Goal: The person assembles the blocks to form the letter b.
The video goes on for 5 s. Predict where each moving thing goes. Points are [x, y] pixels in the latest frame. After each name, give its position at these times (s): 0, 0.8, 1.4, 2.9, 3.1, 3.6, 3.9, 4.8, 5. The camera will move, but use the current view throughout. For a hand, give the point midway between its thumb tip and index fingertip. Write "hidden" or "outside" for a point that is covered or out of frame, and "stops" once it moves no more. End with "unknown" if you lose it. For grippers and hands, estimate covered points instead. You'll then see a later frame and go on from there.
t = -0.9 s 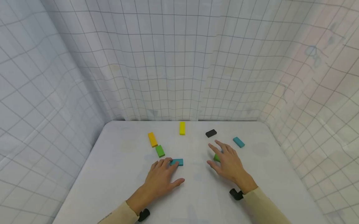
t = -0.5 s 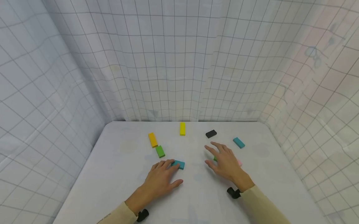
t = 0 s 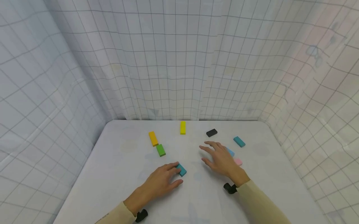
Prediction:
teal block: [181, 170] [183, 177] stops
green block: [161, 150] [161, 150] [161, 150] [170, 150] [172, 150] [177, 151] [180, 154] [184, 164] [183, 165]
left hand: [175, 176] [177, 183] stops
right hand: [195, 153] [183, 149] [167, 151] [167, 154] [169, 154] [173, 156] [176, 158] [179, 168] [179, 168]

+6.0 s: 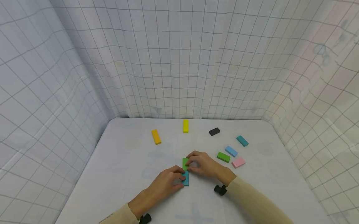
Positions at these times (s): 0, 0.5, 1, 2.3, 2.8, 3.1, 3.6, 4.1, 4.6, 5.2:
orange block: [156, 137] [156, 137] [156, 137] [156, 137] [157, 137] [157, 136] [156, 137] [158, 137] [162, 137] [172, 140]
left hand: [179, 183] [179, 183] [179, 183] [150, 140] [149, 138] [150, 138] [151, 137] [152, 138] [156, 138] [167, 141]

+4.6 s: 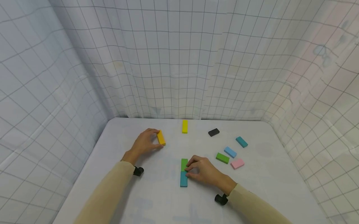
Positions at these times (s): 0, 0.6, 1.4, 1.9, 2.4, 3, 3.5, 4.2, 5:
orange block: [161, 138] [171, 141] [182, 146] [184, 149] stops
left hand: [155, 139] [166, 141] [177, 147] [178, 149] stops

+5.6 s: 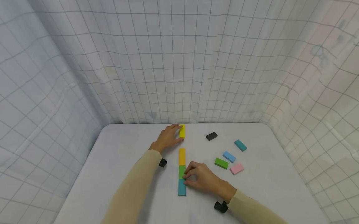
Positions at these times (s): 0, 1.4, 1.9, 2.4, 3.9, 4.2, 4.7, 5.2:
yellow block: [182, 132] [182, 138] [182, 140] stops
left hand: [177, 133] [177, 140] [176, 143] [175, 143] [175, 144] [175, 147] [176, 162] [176, 166]

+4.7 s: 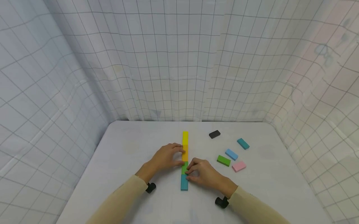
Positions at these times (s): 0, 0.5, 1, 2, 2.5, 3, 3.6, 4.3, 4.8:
right hand: [180, 177] [180, 177] [180, 176] [191, 157] [204, 139] [206, 137] [208, 138] stops

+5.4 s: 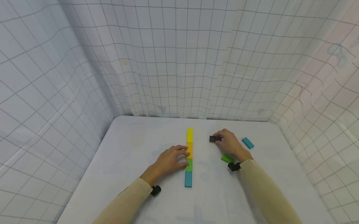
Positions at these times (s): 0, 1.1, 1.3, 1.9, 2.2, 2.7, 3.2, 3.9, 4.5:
black block: [215, 139] [206, 146] [204, 147] [200, 151] stops
right hand: [209, 139] [199, 145] [197, 147] [194, 151] stops

